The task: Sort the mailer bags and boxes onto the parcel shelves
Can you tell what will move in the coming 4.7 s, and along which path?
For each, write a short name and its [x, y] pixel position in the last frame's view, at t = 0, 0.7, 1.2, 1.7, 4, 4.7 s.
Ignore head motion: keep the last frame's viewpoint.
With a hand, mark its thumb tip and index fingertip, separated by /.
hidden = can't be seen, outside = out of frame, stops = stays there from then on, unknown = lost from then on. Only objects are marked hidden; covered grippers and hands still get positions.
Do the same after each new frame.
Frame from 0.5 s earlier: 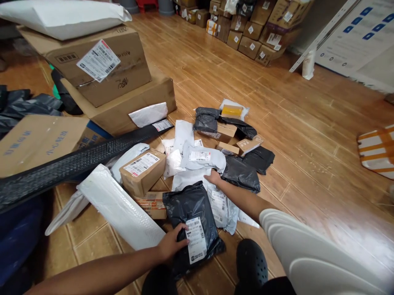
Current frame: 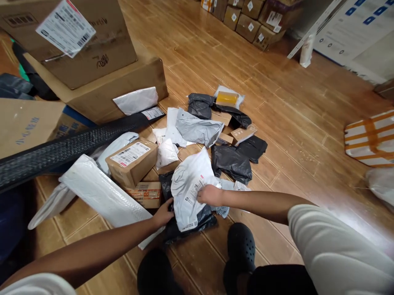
black mailer bag with white label: [190, 227] [185, 200] [162, 161] [195, 192] [206, 197] [206, 197]
white mailer bag: [192, 188] [195, 162] [201, 184] [171, 176] hidden hidden
light grey mailer bag: [198, 129] [198, 129] [198, 129] [198, 129] [185, 188] [179, 220]
left hand: [179, 212]/[179, 199] [176, 200]/[177, 196] [150, 189]/[158, 181] [181, 191]/[184, 185] unknown
right hand: [204, 197]/[205, 201] [213, 173]/[205, 170] [215, 189]/[213, 190] [207, 183]/[206, 186] [190, 219]/[191, 218] [186, 232]/[175, 223]

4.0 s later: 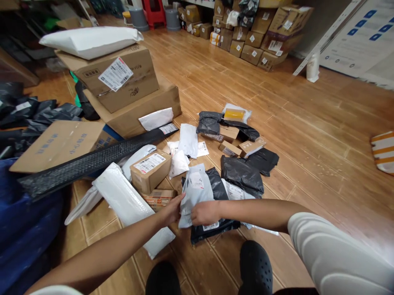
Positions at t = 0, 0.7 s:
light grey mailer bag: [196, 193] [190, 223]
right hand: [200, 224]/[200, 224] [196, 236]/[186, 226]

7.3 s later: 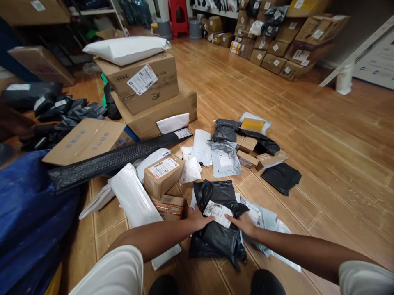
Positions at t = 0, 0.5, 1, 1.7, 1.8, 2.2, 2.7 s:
large white bag with black Chinese lettering: [151, 162] [151, 162] [149, 162] [174, 114] [193, 126] [211, 164] [191, 210]
left hand: [214, 218]/[196, 205] [184, 181]/[186, 172] [166, 155]/[163, 159] [119, 114]/[133, 106] [134, 119]/[148, 113] [206, 207]/[202, 208] [191, 242]/[191, 230]
right hand: [228, 216]/[231, 205] [229, 188]/[233, 184] [225, 190]/[227, 187] [220, 172]/[211, 165] [224, 168]/[208, 164] [246, 160]/[226, 169] [216, 210]/[214, 201]

